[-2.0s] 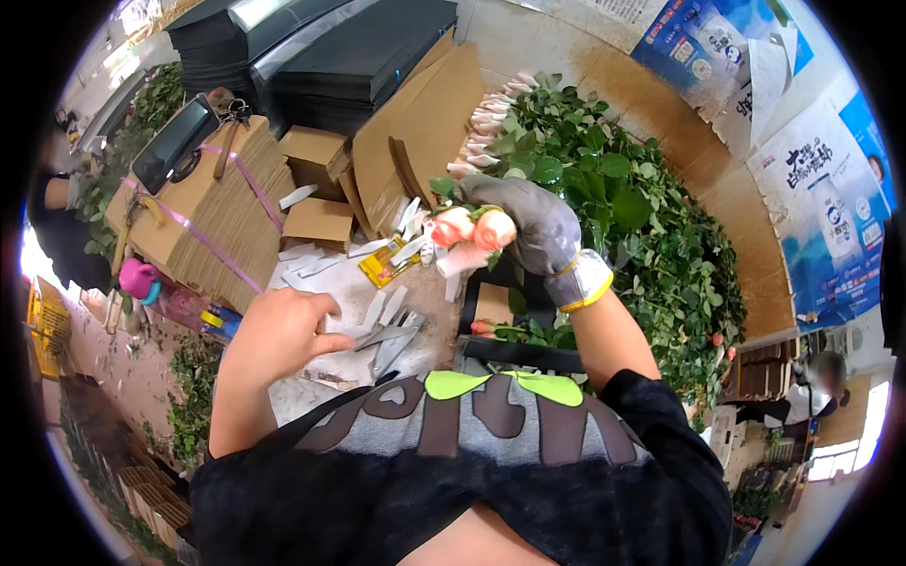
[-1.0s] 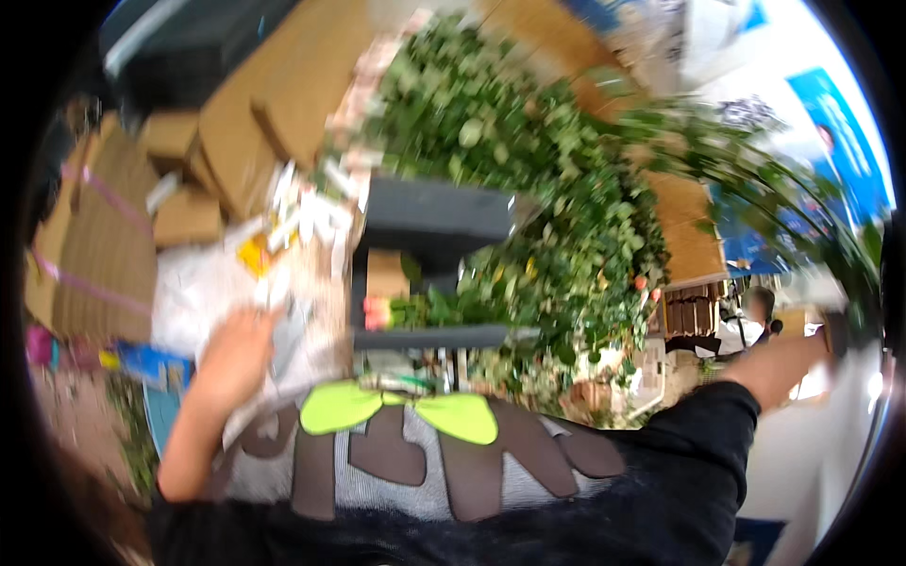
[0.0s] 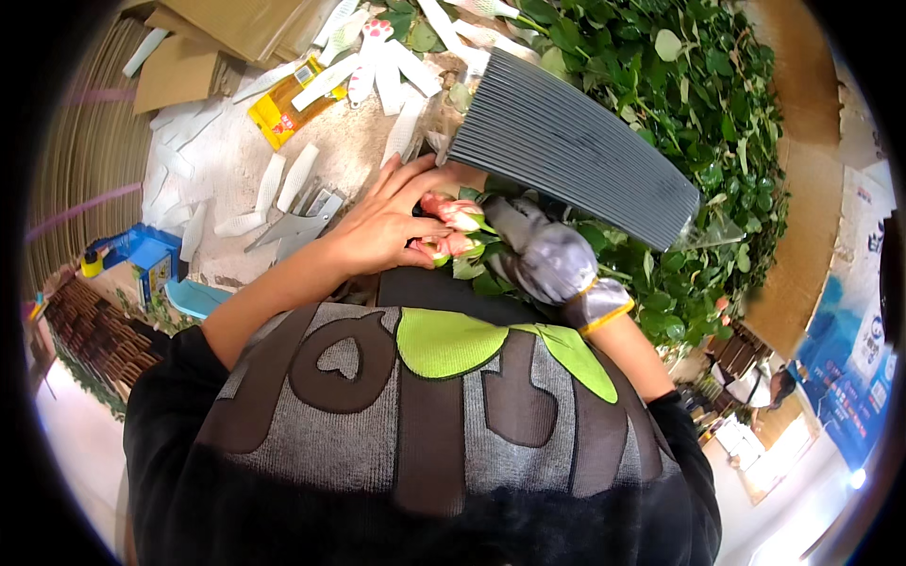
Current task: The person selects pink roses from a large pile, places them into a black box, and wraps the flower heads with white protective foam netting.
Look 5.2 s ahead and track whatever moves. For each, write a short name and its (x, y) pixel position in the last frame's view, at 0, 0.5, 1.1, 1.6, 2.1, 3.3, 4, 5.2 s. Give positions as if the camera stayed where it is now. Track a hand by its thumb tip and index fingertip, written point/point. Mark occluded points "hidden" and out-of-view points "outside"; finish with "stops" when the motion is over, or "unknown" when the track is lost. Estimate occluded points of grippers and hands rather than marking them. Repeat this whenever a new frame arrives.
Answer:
bunch of pink roses: (488, 226) (490, 215) (531, 240) (485, 202) (482, 209) (497, 212) stops
left hand: (426, 268)/(444, 235) (431, 244)/(448, 209) (430, 224)/(449, 214) (436, 216)/(455, 187) (436, 216)/(452, 182) (410, 226)/(430, 197) (424, 233)/(447, 202) (401, 189)/(410, 161)
right hand: (514, 248)/(512, 228) (517, 222)/(495, 184) (588, 263)/(588, 222) (513, 202)/(492, 168) (522, 224)/(512, 181) (498, 257)/(484, 264) (448, 245)/(439, 234) (508, 251)/(511, 230)

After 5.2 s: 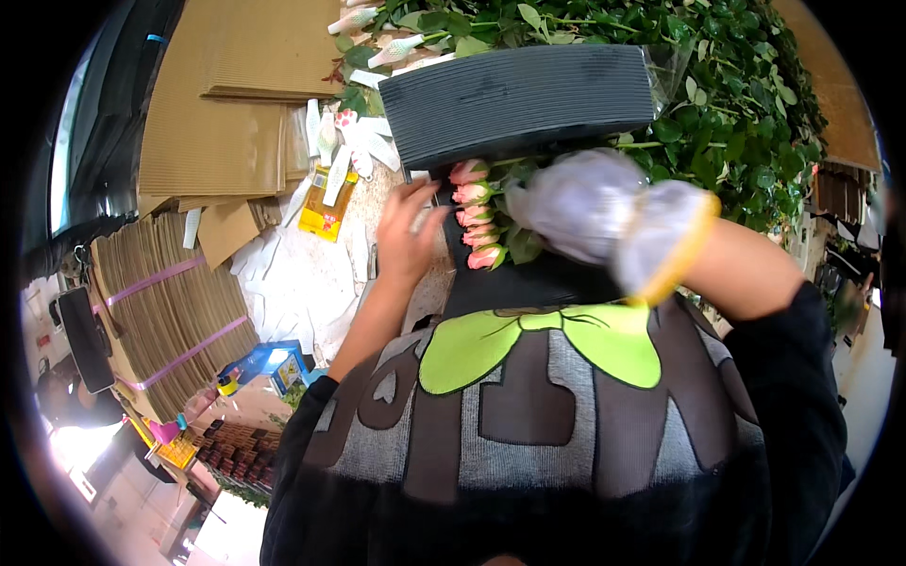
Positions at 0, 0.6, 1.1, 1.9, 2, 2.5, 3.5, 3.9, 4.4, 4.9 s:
black liner sheet: hidden hidden (186, 104) (507, 122) (473, 122) (463, 102) (498, 99) (503, 92) stops
small cardboard rectangle: (228, 231) (228, 231) (228, 231) (228, 231) (228, 231) (223, 236) (508, 210) (504, 214) (498, 217) (496, 211)
left hand: (441, 218)/(434, 193) (488, 219)/(487, 192) (412, 223)/(430, 220) (495, 250)/(494, 177) (503, 250)/(501, 179) (498, 213)/(494, 174) (485, 252)/(487, 189) (452, 245)/(439, 233) (457, 250)/(452, 262) (490, 268)/(496, 183)
right hand: (543, 218)/(537, 199) (395, 132)/(382, 101) (276, 59)/(197, 81) (552, 197)/(504, 189) (533, 163)/(459, 125) (249, 252)/(236, 248) (520, 218)/(536, 221) (519, 225)/(541, 219) (513, 225)/(544, 221) (526, 245)/(541, 230)

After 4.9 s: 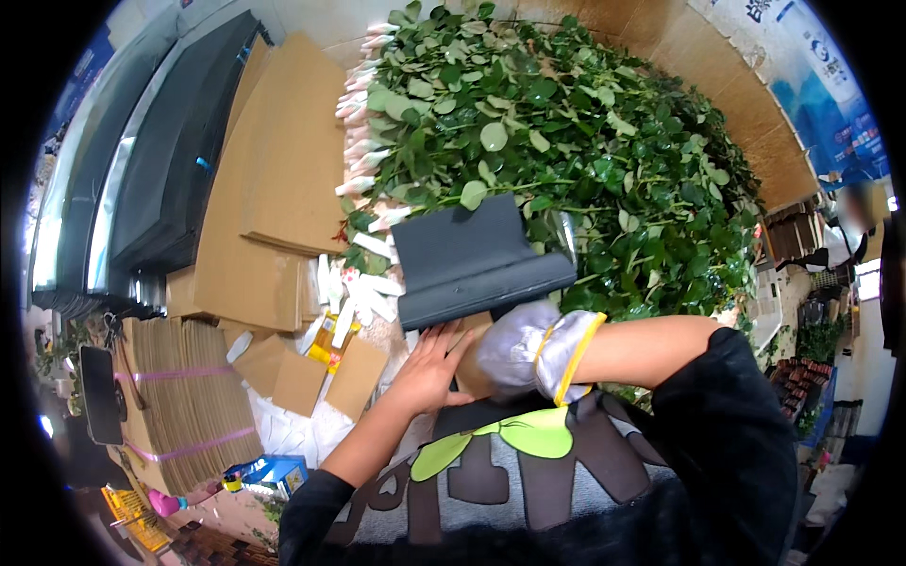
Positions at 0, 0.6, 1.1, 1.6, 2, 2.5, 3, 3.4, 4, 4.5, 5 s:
long-stemmed pink rose: hidden (482, 97) (564, 96) (589, 32) (539, 370) (543, 355) (539, 375) (530, 385) (526, 386) (519, 383) (527, 381)
long-stemmed pink rose: hidden hidden hidden hidden hidden (675, 96) (551, 309) (541, 344) (537, 360) (520, 365) (523, 365)
long-stemmed pink rose: hidden hidden hidden hidden hidden hidden hidden hidden (656, 184) (540, 323) (536, 348)
white foam net sleeve: hidden hidden hidden hidden hidden (591, 3) (424, 294) (454, 361) (467, 367) (469, 376) hidden
left hand: (471, 399)/(472, 330) (468, 388)/(469, 380) (462, 380)/(464, 373) (460, 374)/(462, 368) (456, 392)/(471, 376) (462, 382)/(467, 354) (462, 392)/(467, 371) (455, 408)/(461, 391) (457, 401)/(464, 377) (460, 396)/(470, 363) (466, 392)/(473, 372)
right hand: (497, 378)/(509, 365) (497, 117)/(491, 104) (624, 117)/(623, 111) (746, 93)/(752, 85) (614, 230)/(601, 210) (706, 153)/(705, 139) (637, 321)/(631, 319) (632, 306)/(635, 301) (708, 198)/(704, 182) (609, 323)/(596, 307) (602, 145)/(593, 130)

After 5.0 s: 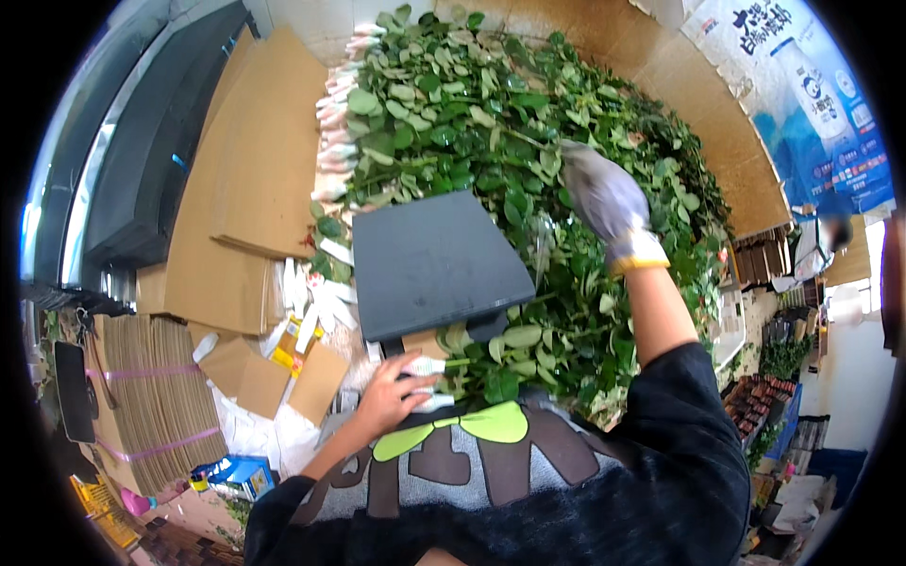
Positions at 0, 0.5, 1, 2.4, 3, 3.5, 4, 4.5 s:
long-stemmed pink rose: hidden hidden (492, 81) (616, 135) (517, 323) (507, 336) stops
long-stemmed pink rose: hidden hidden hidden hidden hidden hidden (484, 194) (460, 141)
left hand: (426, 400)/(433, 381) (426, 399)/(427, 366) (429, 401)/(429, 366) (428, 381)/(428, 348) (428, 384)/(428, 348) (424, 388)/(427, 357) (421, 393)/(422, 363) (429, 394)/(428, 362)
right hand: (576, 168)/(569, 152) (544, 142)/(552, 143) (495, 86)/(497, 83) (634, 137)/(633, 142) (581, 328)/(582, 325) (584, 335)/(575, 314) (504, 198)/(498, 173) (486, 165)/(482, 150)

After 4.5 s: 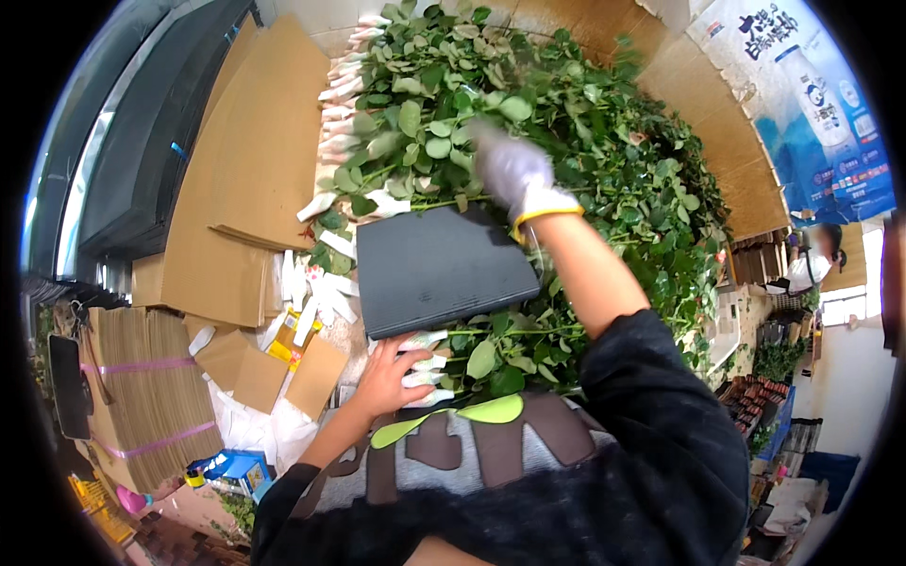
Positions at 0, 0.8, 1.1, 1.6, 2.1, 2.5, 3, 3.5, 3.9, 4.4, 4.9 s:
long-stemmed pink rose: (481, 376) (481, 376) (481, 376) (481, 376) (481, 376) (471, 369) (475, 369) (469, 373) (537, 306) (487, 204) (487, 204)
long-stemmed pink rose: (488, 359) hidden hidden hidden hidden (440, 370) (440, 370) (440, 370) (456, 370) (455, 373) (454, 377)
long-stemmed pink rose: (503, 333) (475, 322) (450, 325) (436, 331) (434, 330) (433, 333) (434, 335) (437, 336) (427, 344) stops
long-stemmed pink rose: (460, 134) (495, 362) (503, 337) (459, 341) (448, 345) (447, 345) (445, 347) (445, 350) (454, 349) (438, 351) (445, 360)
white foam net sleeve: hidden (420, 383) (443, 362) (426, 357) (413, 355) (297, 366) stops
white foam net sleeve: (422, 378) (422, 378) (422, 378) (422, 378) (422, 378) (422, 378) (437, 383) (354, 373) stops
left hand: (428, 389)/(427, 357) (417, 371)/(431, 340) (427, 362)/(428, 341) (419, 337)/(409, 333) (386, 334)/(389, 339) (395, 405)/(388, 389) (409, 399)/(401, 379) (364, 410)/(359, 379) (423, 400)/(431, 371) (426, 401)/(430, 375) (425, 386)/(428, 359)
right hand: (486, 159)/(482, 144) (507, 356)/(495, 337) (484, 355)/(467, 340) (476, 366)/(443, 356) (467, 363)/(435, 350) (467, 361)/(431, 347) (461, 359)/(425, 344) (484, 369)/(449, 355) (530, 322)/(504, 300) (443, 364)/(444, 349) (444, 337)/(448, 328)

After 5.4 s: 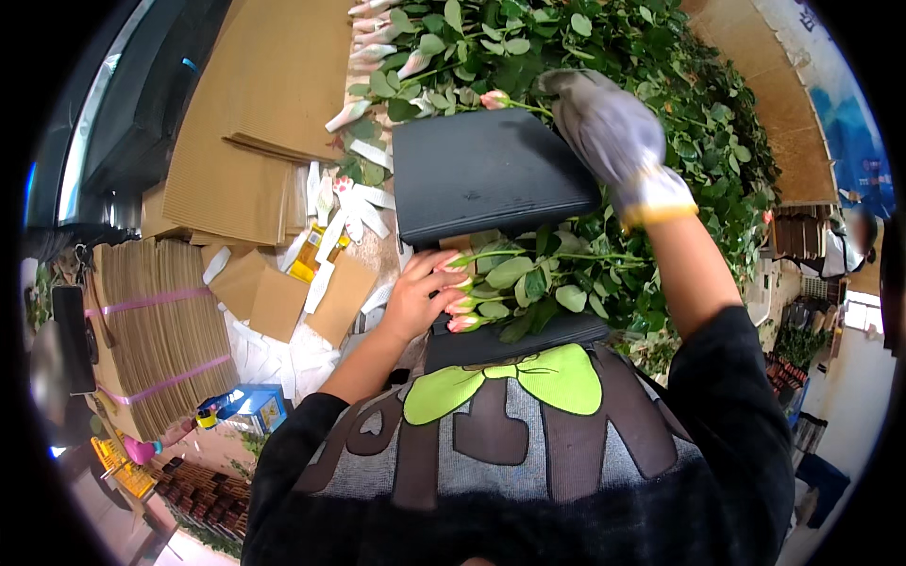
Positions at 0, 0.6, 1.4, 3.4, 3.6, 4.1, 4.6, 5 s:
black liner sheet: (486, 173) (494, 170) (535, 227) (487, 178) stops
long-stemmed pink rose: (512, 314) (512, 314) (512, 314) (507, 312) (499, 313) (505, 311) (490, 314) (510, 310)
long-stemmed pink rose: (545, 110) (752, 150) (829, 240) (491, 245) stops
long-stemmed pink rose: (510, 299) (512, 296) (516, 293) (502, 289) (490, 291) (485, 292) (484, 290) (502, 288)
long-stemmed pink rose: (531, 258) (516, 256) (497, 253) stops
long-stemmed pink rose: (512, 280) hidden hidden (502, 269) (486, 271) (482, 274) (490, 267) (504, 269)
left hand: (457, 296)/(461, 278) (459, 286)/(459, 272) (442, 218)/(466, 232) (463, 307)/(460, 269) stops
right hand: (565, 102)/(561, 84) (751, 168)/(754, 146) (823, 240)/(821, 215) (584, 194)/(571, 172) (531, 293)/(531, 285) (500, 279)/(498, 271) (509, 306)/(507, 301) (539, 248)/(531, 201)

